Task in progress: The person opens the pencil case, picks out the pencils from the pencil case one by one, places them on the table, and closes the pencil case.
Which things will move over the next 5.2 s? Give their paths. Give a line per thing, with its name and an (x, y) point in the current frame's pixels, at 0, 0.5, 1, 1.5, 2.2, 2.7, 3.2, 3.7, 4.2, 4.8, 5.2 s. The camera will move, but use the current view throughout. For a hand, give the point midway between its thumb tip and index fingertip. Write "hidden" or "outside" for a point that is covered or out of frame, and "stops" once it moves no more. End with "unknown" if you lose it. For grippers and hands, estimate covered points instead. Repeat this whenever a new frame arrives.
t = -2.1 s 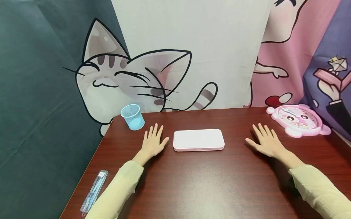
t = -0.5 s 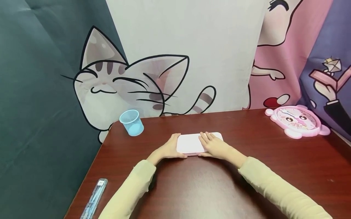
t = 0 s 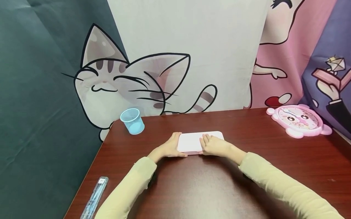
teal pencil: hidden hidden hidden (199, 138) (217, 135) (245, 132) stops
blue striped pencil: hidden hidden hidden hidden hidden hidden hidden hidden (197, 139) (212, 135) (232, 135)
left hand: (184, 144) (174, 147) (178, 135) (179, 139) stops
right hand: (201, 146) (218, 133) (211, 134) (208, 142) (228, 136) (257, 135) (255, 135) (228, 131) (207, 141) (222, 136) (246, 136)

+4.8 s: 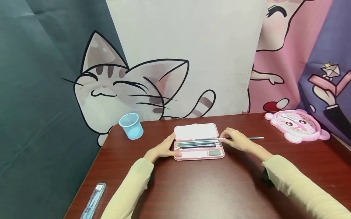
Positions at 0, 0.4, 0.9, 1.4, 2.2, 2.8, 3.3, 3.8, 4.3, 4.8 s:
blue striped pencil: (211, 139) (231, 139) (243, 140) (243, 140) (246, 139) stops
dark blue pencil: hidden hidden hidden hidden (198, 145) (199, 145) (220, 140) (241, 141) (245, 142) (244, 142)
right hand: (222, 141) (245, 140) (257, 142) (253, 141) (209, 147) (212, 146) (227, 141) (254, 140) (260, 143) (255, 140)

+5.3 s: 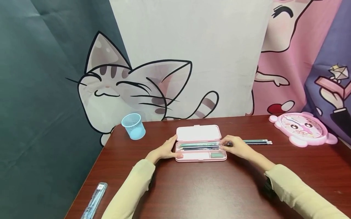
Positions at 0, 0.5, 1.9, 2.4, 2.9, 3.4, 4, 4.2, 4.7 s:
navy pencil: hidden (201, 147) (245, 145) (246, 145) (246, 146) (245, 151) stops
dark blue pencil: hidden hidden hidden hidden hidden (198, 150) (205, 149) (215, 147) (245, 148)
right hand: (221, 147) (213, 150) (264, 146) (265, 147) (259, 146) (217, 148) (219, 147) (231, 145) (266, 148)

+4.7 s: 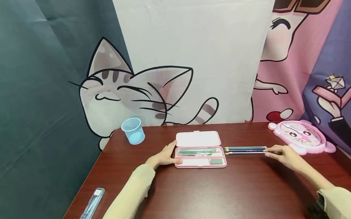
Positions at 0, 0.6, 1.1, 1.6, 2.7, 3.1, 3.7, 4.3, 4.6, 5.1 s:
green pencil: hidden hidden hidden hidden (198, 154) (204, 153) (231, 152) (255, 159) (254, 163) (251, 160)
right hand: (265, 155) (264, 157) (262, 159) (243, 154) (213, 157) (219, 153) (248, 154) (275, 161) (273, 164) (271, 163)

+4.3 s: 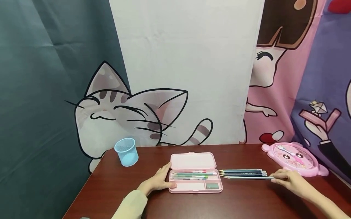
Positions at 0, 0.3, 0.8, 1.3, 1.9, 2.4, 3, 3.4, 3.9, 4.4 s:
teal green pencil: hidden hidden hidden hidden (196, 173) (203, 163) (240, 170) (249, 181) stops
right hand: (271, 181) (270, 185) (268, 183) (252, 178) (210, 174) (217, 167) (260, 173) (269, 182) (263, 181) (223, 157)

